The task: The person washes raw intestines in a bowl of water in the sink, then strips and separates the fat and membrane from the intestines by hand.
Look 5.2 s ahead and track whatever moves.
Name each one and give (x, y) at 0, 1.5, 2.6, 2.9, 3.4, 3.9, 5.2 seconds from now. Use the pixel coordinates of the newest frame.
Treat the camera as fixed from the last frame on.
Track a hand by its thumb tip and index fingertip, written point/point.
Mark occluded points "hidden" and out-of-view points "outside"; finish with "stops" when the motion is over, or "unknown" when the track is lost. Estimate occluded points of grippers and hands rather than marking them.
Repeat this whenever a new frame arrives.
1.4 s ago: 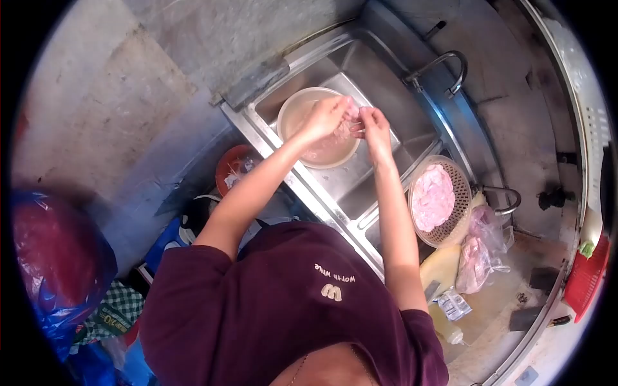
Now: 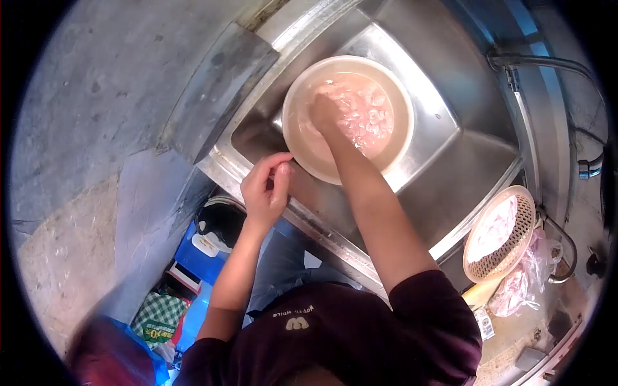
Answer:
short pale pink intestine piece: hidden (391, 153) (382, 166) (382, 166) (367, 150) (373, 163) (381, 164)
left hand: (286, 164)/(288, 156) (381, 156)/(391, 159) (386, 178)/(386, 157) (382, 179)/(387, 162) (369, 151)/(371, 150) (371, 149)/(379, 158) (375, 166)/(374, 159)
right hand: (310, 102)/(318, 102) (415, 167)/(406, 153) (393, 154)/(381, 156) (395, 152)/(383, 157) (380, 155)/(375, 159) (385, 163)/(379, 163) (383, 166)/(374, 168)

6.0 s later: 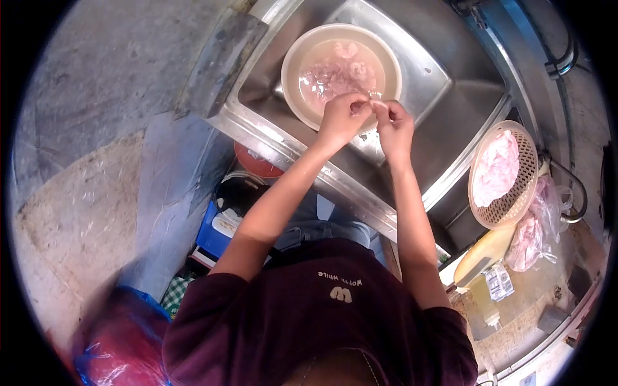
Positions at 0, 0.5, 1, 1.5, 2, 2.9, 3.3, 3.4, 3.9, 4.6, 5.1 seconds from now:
short pale pink intestine piece: (374, 102) (409, 158) (476, 169) (382, 85) (365, 72) (367, 61) (336, 88) (344, 76) (350, 87) (369, 113) (368, 117)
left hand: (370, 109)/(370, 105) (374, 130)/(382, 126) (349, 87)/(351, 78) (349, 64)/(346, 73) (373, 47)/(374, 66) (329, 28)/(339, 33) (327, 44)/(333, 55) (334, 55)/(340, 67) (325, 53)/(334, 66) (368, 103)/(368, 98) (360, 110)/(362, 110)
right hand: (377, 105)/(374, 107) (451, 185)/(445, 178) unknown

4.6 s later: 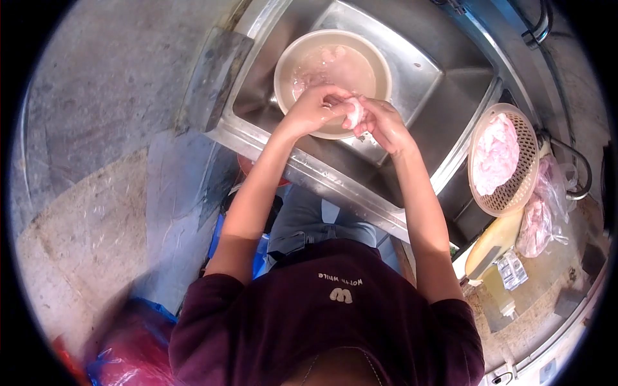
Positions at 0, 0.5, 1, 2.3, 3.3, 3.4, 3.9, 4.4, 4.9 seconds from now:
short pale pink intestine piece: (354, 112) (355, 117) (353, 102) (361, 116) (392, 113) (403, 113) (453, 112) (459, 99) (453, 86)
left hand: (351, 102)/(352, 97) (347, 110)/(350, 110) (341, 90)/(353, 93) (357, 115)/(364, 115) (389, 115)/(400, 105) (399, 116)/(412, 106) (461, 125)/(470, 119) (453, 105)/(451, 78) (452, 108)/(442, 99)
right hand: (361, 99)/(347, 105) (358, 113)/(350, 119) (363, 109)/(361, 116) (364, 122)/(360, 123) (402, 116)/(395, 107) (417, 116)/(411, 108) (441, 104)/(431, 100) (471, 79)/(460, 77) (456, 73)/(451, 70)

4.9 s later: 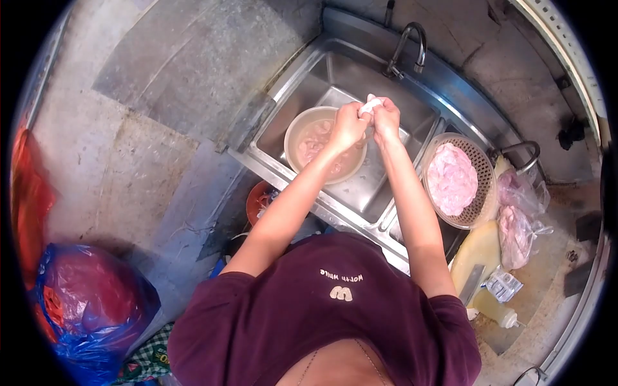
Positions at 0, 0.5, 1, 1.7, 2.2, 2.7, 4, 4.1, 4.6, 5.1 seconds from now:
short pale pink intestine piece: (370, 105) (375, 110) (374, 111) (372, 109) (371, 110) (370, 117) (372, 124) (373, 126) (378, 115) (386, 97)
left hand: (367, 113)/(365, 113) (370, 108)/(377, 110) (371, 115)/(376, 118) (367, 105)/(372, 107) (360, 112)/(359, 115) (364, 109)/(370, 111) (367, 114)/(375, 122) (367, 119)/(375, 125) (382, 132)/(380, 117) (367, 116)/(368, 122)
right hand: (372, 100)/(370, 100) (379, 104)/(373, 104) (378, 108)/(374, 107) (376, 112)/(368, 116) (371, 110)/(364, 115) (371, 121)/(370, 128) (364, 122)/(359, 119) (367, 119)/(361, 117) (382, 103)/(379, 109) (385, 98)/(387, 101)

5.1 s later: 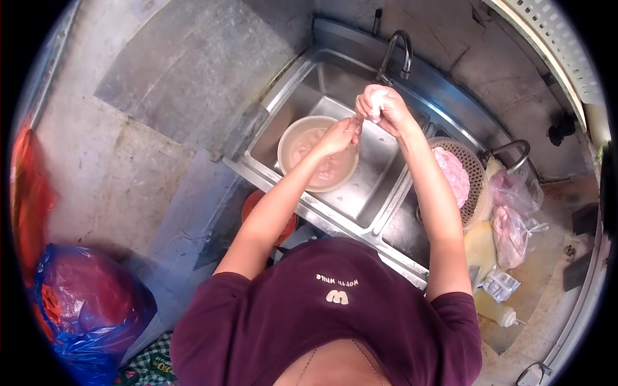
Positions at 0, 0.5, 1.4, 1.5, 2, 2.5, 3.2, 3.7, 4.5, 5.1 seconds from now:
short pale pink intestine piece: (374, 104) (361, 115) (350, 72) (349, 71) (480, 181) (477, 260) (477, 266) stops
long tangled pink intestines: (323, 168) (323, 168) (323, 168) (323, 168) (323, 168) (323, 168) (323, 168) (357, 121) (361, 126) (436, 129)
left hand: (355, 123)/(357, 129) (316, 122)/(317, 127) (332, 139)/(340, 144) (338, 140)/(342, 144) (471, 184)/(471, 193) (494, 254)/(491, 256) (318, 155)/(305, 145) (339, 170)/(334, 158) (336, 110)/(337, 115) (485, 98)/(481, 102)
right hand: (370, 104)/(372, 107) (369, 110)/(360, 110) (370, 48)/(362, 58) (384, 64)/(375, 70) (529, 213)/(526, 208) (488, 278)/(490, 273) (448, 239)/(448, 235) (426, 272)/(426, 271) (428, 222)/(428, 218) (402, 152)/(401, 148)

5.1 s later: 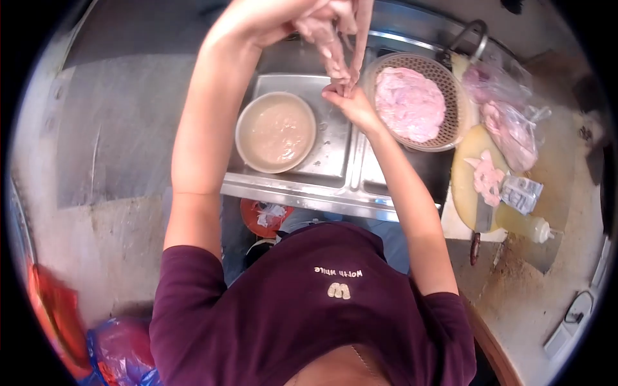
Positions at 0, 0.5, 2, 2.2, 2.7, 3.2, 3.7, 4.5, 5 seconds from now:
long tangled pink intestines: (338, 53) (501, 86) (428, 121) (422, 123) (416, 124) (418, 145) (420, 143) (415, 138) (420, 136)
right hand: (324, 97)/(325, 92) (494, 98)/(490, 108) (455, 116)/(454, 114) (430, 126)/(429, 125) (415, 130)/(419, 121) (421, 144)/(418, 149) (421, 145)/(418, 148) (414, 142)/(412, 143) (430, 138)/(427, 137)

